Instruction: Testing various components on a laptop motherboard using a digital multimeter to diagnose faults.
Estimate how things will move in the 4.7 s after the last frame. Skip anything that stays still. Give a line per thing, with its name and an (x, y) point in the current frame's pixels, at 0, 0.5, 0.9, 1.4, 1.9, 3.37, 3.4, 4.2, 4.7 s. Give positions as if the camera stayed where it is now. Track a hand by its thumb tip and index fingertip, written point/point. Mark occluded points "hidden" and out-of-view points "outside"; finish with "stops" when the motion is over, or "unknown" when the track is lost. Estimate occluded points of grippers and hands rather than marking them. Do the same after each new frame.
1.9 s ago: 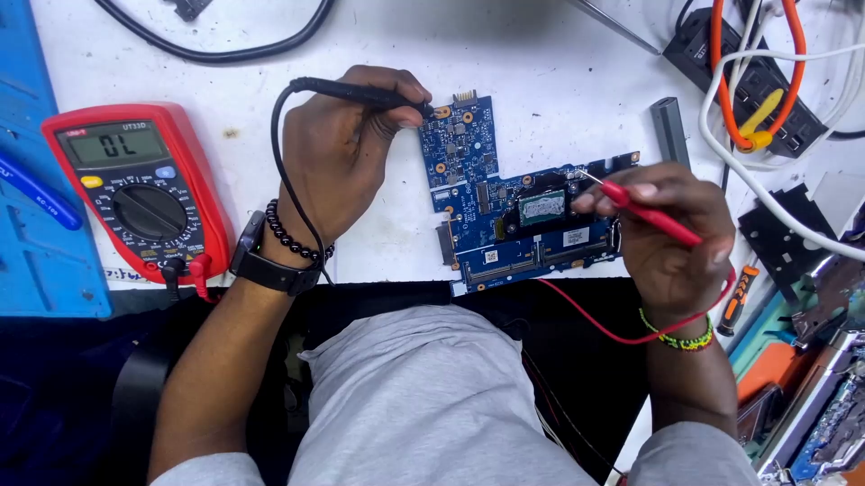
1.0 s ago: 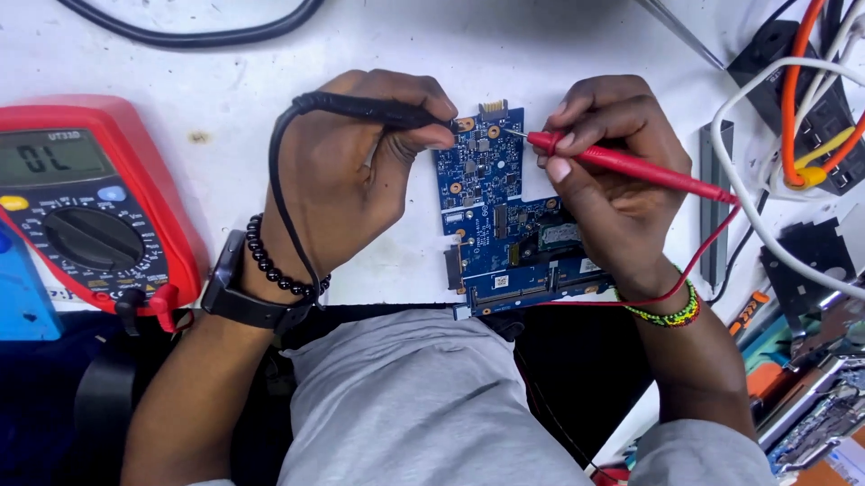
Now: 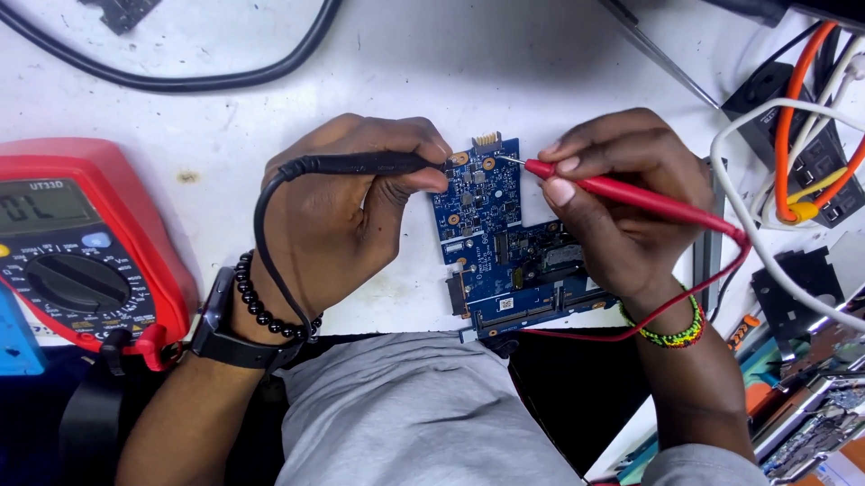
red multimeter probe: (629, 194) (636, 182) (598, 215) (608, 202) (602, 198) (599, 301) (597, 301) (578, 192) (559, 188)
black multimeter probe: (370, 163) (377, 165) (378, 165) (374, 164) (375, 154) (374, 146) (370, 149) (387, 136) (373, 140)
left hand: (417, 158)/(443, 178) (406, 161)/(442, 177) (409, 164)/(441, 182) (413, 168)/(439, 188) (417, 162)/(434, 173) (414, 160)/(435, 175) (410, 158)/(433, 173) (416, 161)/(427, 177) (417, 163)/(422, 167)
right hand: (553, 176)/(572, 166) (569, 179)/(590, 162) (545, 236)/(563, 189) (544, 192)/(565, 179) (531, 184)/(558, 171) (549, 290)/(552, 275) (555, 306)/(561, 289) (520, 221)/(544, 180) (491, 172)/(513, 165)

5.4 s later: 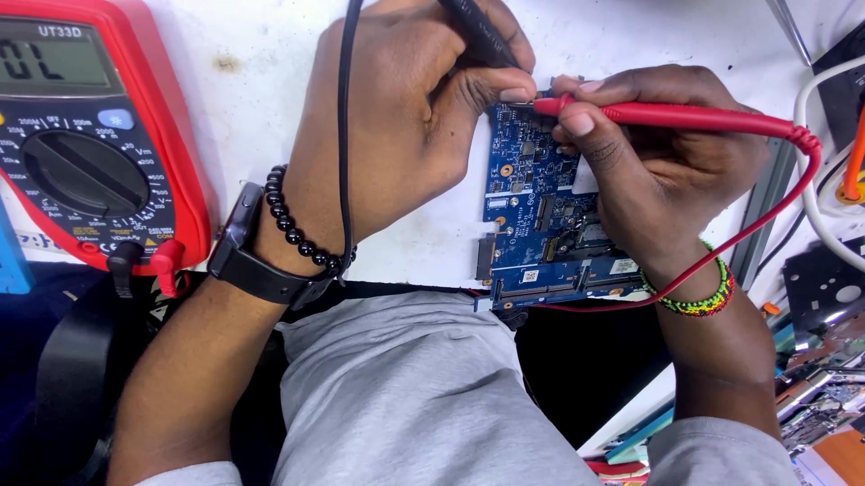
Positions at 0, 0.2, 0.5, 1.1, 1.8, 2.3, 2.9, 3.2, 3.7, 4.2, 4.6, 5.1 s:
red multimeter probe: (655, 115) (658, 116) (658, 116) (659, 123) (654, 129) (652, 141) stops
right hand: (567, 97)/(594, 98) (568, 96)/(594, 97) (568, 98)/(594, 99) (564, 103)/(588, 104) (562, 110)/(592, 105) (558, 115)/(594, 112) (563, 117)/(590, 110) (568, 122)/(590, 111) (556, 112)/(585, 112) stops

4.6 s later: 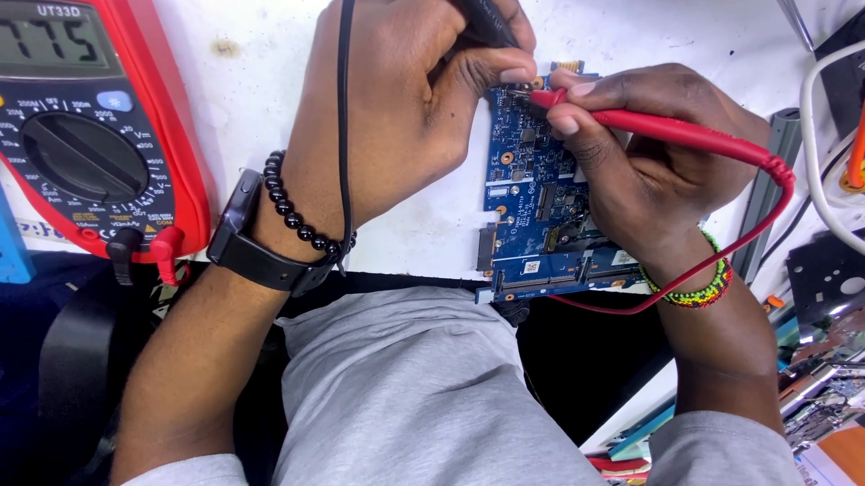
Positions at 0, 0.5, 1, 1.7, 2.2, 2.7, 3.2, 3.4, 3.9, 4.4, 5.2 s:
red multimeter probe: (646, 124) (646, 126) (647, 128) (641, 132) (640, 132) (640, 130) (639, 131) (641, 129) (704, 202) (676, 192) (662, 180)
left hand: (523, 36)/(517, 55) (525, 36)/(517, 55) (524, 40)/(515, 58) (523, 38)/(517, 62) (520, 32)/(516, 57) (523, 34)/(517, 54) (521, 36)/(515, 52) (523, 32)/(516, 49) (529, 40)/(512, 46) (541, 36)/(519, 60) (527, 35)/(514, 53)
right hand: (554, 102)/(587, 98) (555, 98)/(588, 97) (556, 98)/(589, 95) (580, 130)/(593, 101) (564, 113)/(588, 99) (558, 106)/(586, 96) (564, 111)/(587, 97) (561, 101)/(591, 98) (605, 172)/(654, 181) (606, 184)/(630, 171) (585, 157)/(612, 149)

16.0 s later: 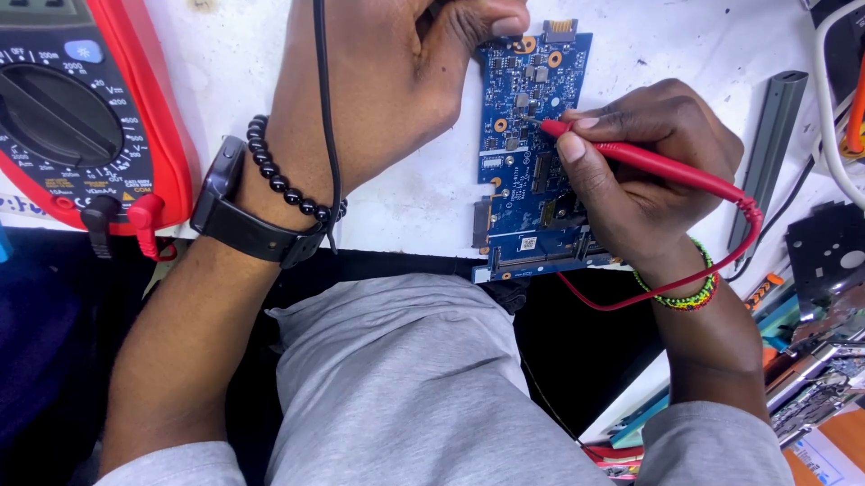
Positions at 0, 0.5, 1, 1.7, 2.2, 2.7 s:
red multimeter probe: (638, 158) (637, 158) (650, 153) (654, 80) (654, 64) (650, 66)
right hand: (565, 128)/(593, 127) (567, 127)/(592, 127) (587, 121)/(612, 113) (586, 101)/(584, 80) (584, 97)/(571, 81) (579, 94)/(568, 81)

